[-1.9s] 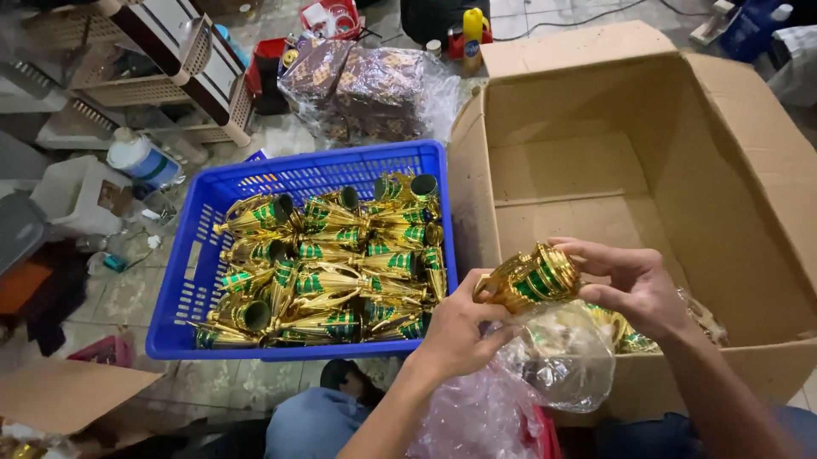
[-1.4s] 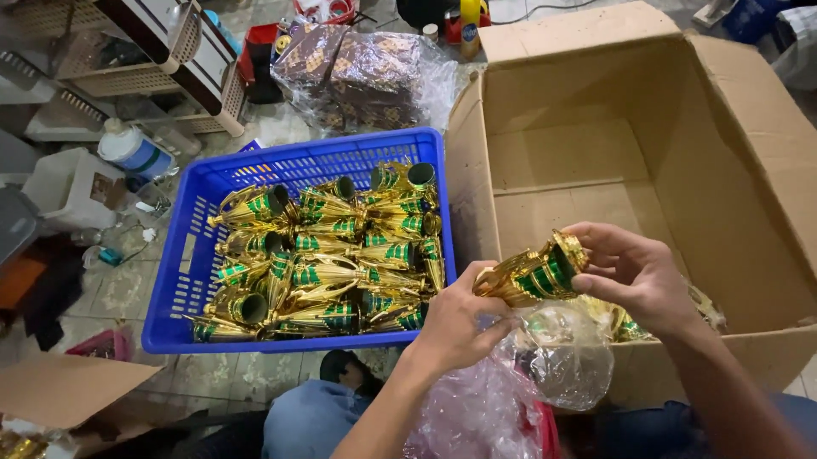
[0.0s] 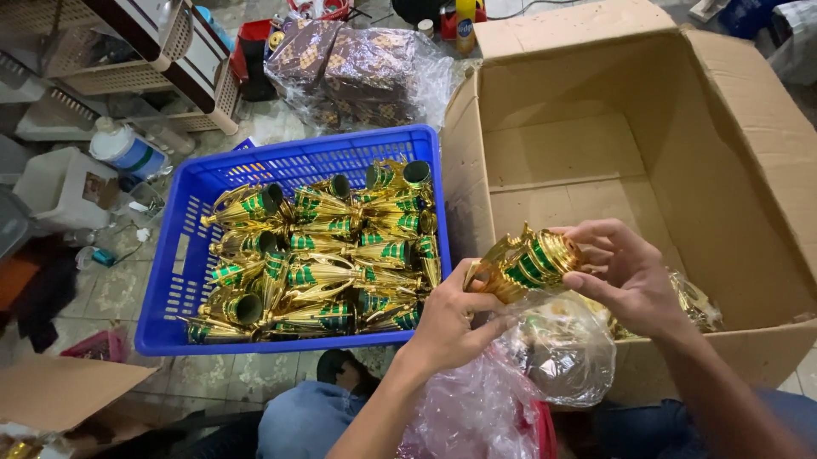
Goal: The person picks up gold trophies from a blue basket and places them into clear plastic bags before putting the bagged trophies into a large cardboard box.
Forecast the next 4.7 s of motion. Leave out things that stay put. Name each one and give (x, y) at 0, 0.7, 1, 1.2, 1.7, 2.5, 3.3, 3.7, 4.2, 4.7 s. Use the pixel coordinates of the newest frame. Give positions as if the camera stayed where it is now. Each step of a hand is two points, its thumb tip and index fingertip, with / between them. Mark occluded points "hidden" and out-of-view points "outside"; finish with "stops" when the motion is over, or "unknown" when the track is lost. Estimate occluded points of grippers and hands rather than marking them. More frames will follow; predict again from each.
gold and green trophy: (526, 265) (613, 195) (661, 198) (661, 214) (694, 204) (546, 220) (591, 204) (581, 214) (549, 243) (534, 264)
clear plastic bag: (562, 349) (531, 300) (525, 284) (524, 282) (527, 278) (524, 270) (543, 281) (537, 289) (530, 302) (518, 307)
left hand: (512, 323)/(510, 316) (488, 283)/(479, 286) (483, 274)/(476, 277) (481, 270)/(472, 272) (482, 264)/(476, 266) (500, 255)/(487, 247) (447, 236)/(448, 235) (468, 246)/(467, 245) (495, 264)/(475, 242) (472, 261)/(472, 261)
right hand: (569, 287)/(571, 242) (625, 217)/(689, 181) (674, 225)/(746, 173) (671, 238)/(723, 206) (722, 232)/(706, 217) (554, 230)/(592, 192) (619, 208)/(650, 173) (599, 220)/(642, 180) (551, 265)/(588, 211) (530, 292)/(559, 236)

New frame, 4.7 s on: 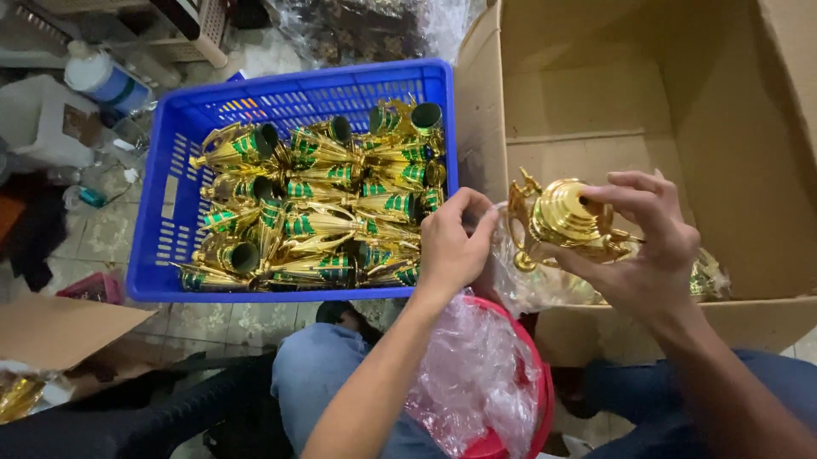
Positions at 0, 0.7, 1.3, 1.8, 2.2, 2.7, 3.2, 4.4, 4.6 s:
gold and green trophy: (559, 219) (553, 230) (550, 237) (538, 246) (531, 247) (505, 239) (618, 178) (618, 173) (599, 186)
clear plastic bag: (536, 265) (517, 248) (512, 257) (516, 238) (510, 241) (501, 232) (644, 177) (653, 176) (622, 205)
left hand: (488, 215)/(488, 214) (483, 209)/(475, 209) (478, 210)/(475, 215) (485, 193)/(476, 215) (529, 223)/(506, 244) (565, 249)/(549, 266) (574, 264)/(575, 251) (561, 251)/(567, 266) (571, 260)/(553, 269)
right hand: (551, 250)/(592, 189) (548, 261)/(557, 209) (549, 271)/(557, 215) (538, 279)/(550, 225) (514, 263)/(522, 224) (523, 252)/(531, 248) (657, 203)/(657, 185) (642, 187)/(668, 156) (580, 206)/(624, 160)

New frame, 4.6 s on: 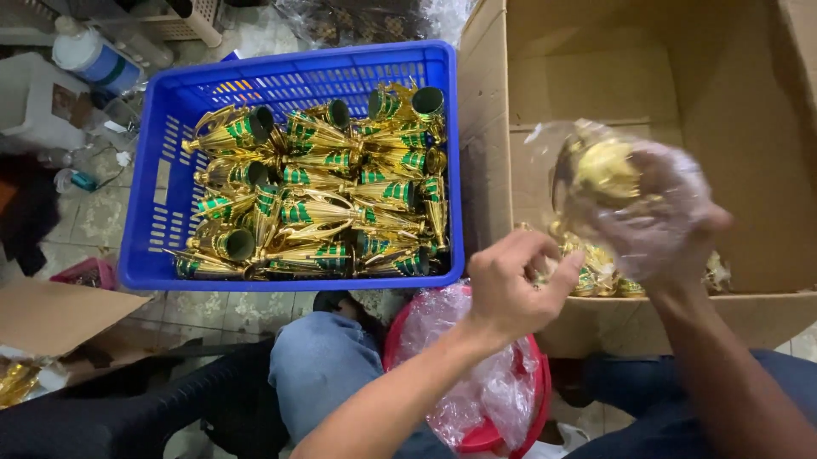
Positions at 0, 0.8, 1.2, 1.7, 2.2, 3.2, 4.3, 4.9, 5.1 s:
gold and green trophy: (603, 179) (542, 247) (537, 231) (530, 210) (531, 239) (531, 248) (501, 261) (522, 303) (520, 293)
clear plastic bag: (625, 198) (532, 231) (542, 236) (530, 217) (528, 232) (543, 251) (513, 254) (525, 303) (523, 293)
left hand: (573, 255)/(555, 264) (530, 234)/(518, 232) (549, 237)/(538, 236) (525, 206)/(511, 209) (518, 208)/(499, 215) (470, 226)/(476, 220) (445, 196)/(445, 211) (534, 254)/(536, 223) (557, 273)/(543, 232)
right hand: (582, 199)/(628, 152) (536, 260)/(533, 231) (540, 245)/(553, 250) (540, 239)/(539, 202) (564, 220)/(580, 220) (630, 227)/(630, 219) (593, 198)/(560, 188) (552, 213)/(558, 250) (542, 223)/(547, 266)

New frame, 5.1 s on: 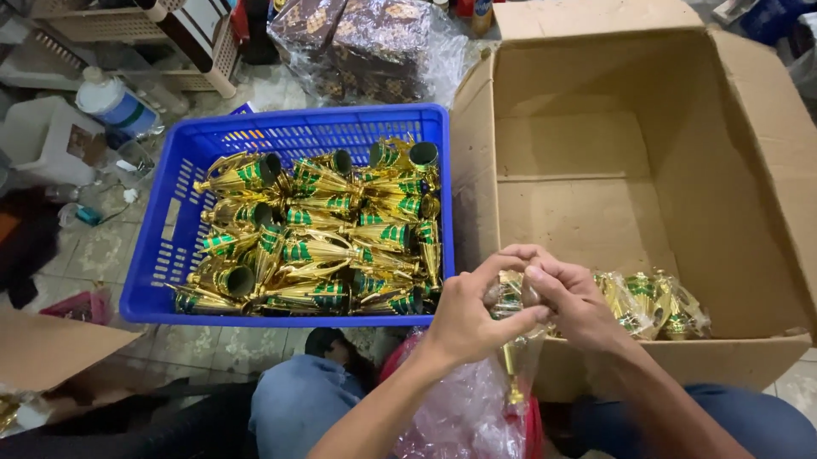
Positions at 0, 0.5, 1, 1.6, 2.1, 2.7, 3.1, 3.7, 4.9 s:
gold and green trophy: (512, 334) (510, 342) (515, 327) (498, 329) (521, 322) (488, 345) (515, 359) (506, 341) (519, 323)
clear plastic bag: (514, 334) (512, 342) (515, 327) (498, 325) (490, 284) (506, 331) (518, 366) (510, 339) (522, 318)
left hand: (546, 316)/(533, 278) (525, 288)/(526, 287) (495, 252)/(515, 263) (500, 267)/(509, 258) (571, 346)/(537, 305) (593, 398)/(557, 322) (580, 389)/(550, 327) (511, 293)/(519, 289) (513, 299)/(523, 292)
right hand: (532, 269)/(537, 309) (509, 309)/(532, 284) (513, 288)/(499, 300) (490, 313)/(480, 297) (495, 336)/(503, 326) (505, 327)/(507, 327) (516, 329)/(523, 343) (518, 330)/(507, 318) (535, 290)/(530, 289)

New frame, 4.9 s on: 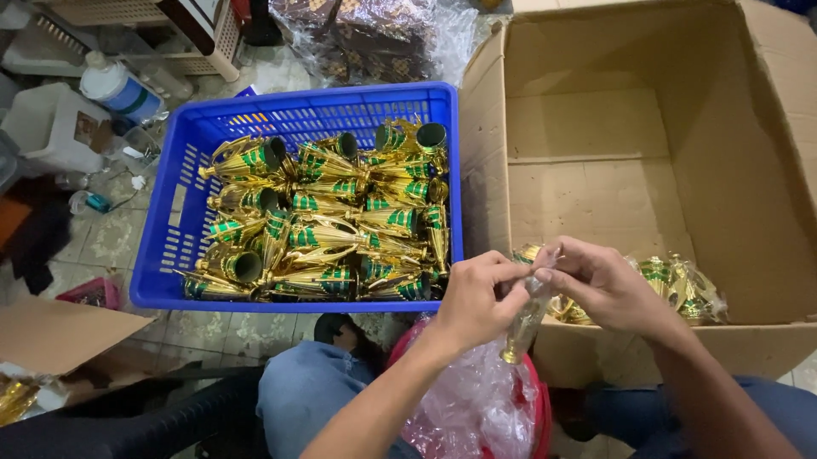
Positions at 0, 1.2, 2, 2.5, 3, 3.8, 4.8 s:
gold and green trophy: (526, 309) (528, 282) (516, 299) (518, 280) (516, 277) (527, 295) (524, 286)
clear plastic bag: (529, 303) (528, 275) (519, 294) (518, 278) (516, 274) (527, 293) (524, 284)
left hand: (519, 284)/(530, 276) (522, 262)/(523, 265) (522, 259)/(521, 264) (518, 256)/(514, 254) (498, 232)/(495, 243) (514, 242)/(509, 252) (522, 264)/(533, 252)
right hand: (542, 274)/(538, 273) (542, 263)/(527, 259) (536, 284)/(529, 285) (524, 269)/(526, 250) (541, 266)/(533, 263) (556, 251)/(542, 275) (523, 280)/(538, 289)

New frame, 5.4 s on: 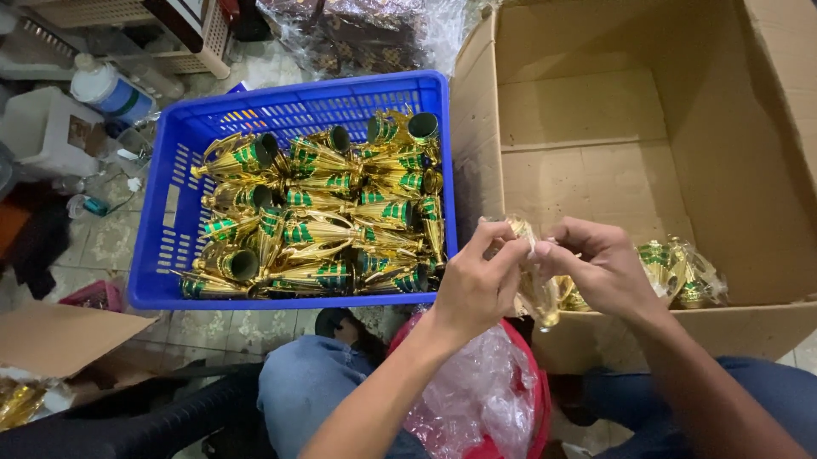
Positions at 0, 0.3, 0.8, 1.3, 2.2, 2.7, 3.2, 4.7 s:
gold and green trophy: (532, 274) (536, 274) (521, 256) (512, 244) (528, 271) (518, 270) (516, 277) (523, 273)
clear plastic bag: (532, 272) (536, 274) (518, 254) (512, 242) (528, 271) (518, 268) stops
left hand: (517, 253)/(530, 252) (529, 261)/(534, 250) (525, 248)/(525, 253) (525, 241)/(529, 242) (523, 249)/(522, 250) (521, 251)/(520, 253) (522, 248)/(517, 250) (486, 222)/(498, 225)
right hand: (538, 246)/(542, 259) (540, 249)/(542, 262) (524, 262)/(535, 240) (529, 241)/(546, 235) (538, 257)/(537, 262) (528, 269)/(529, 261) (525, 270)/(523, 262) (541, 282)/(536, 218)

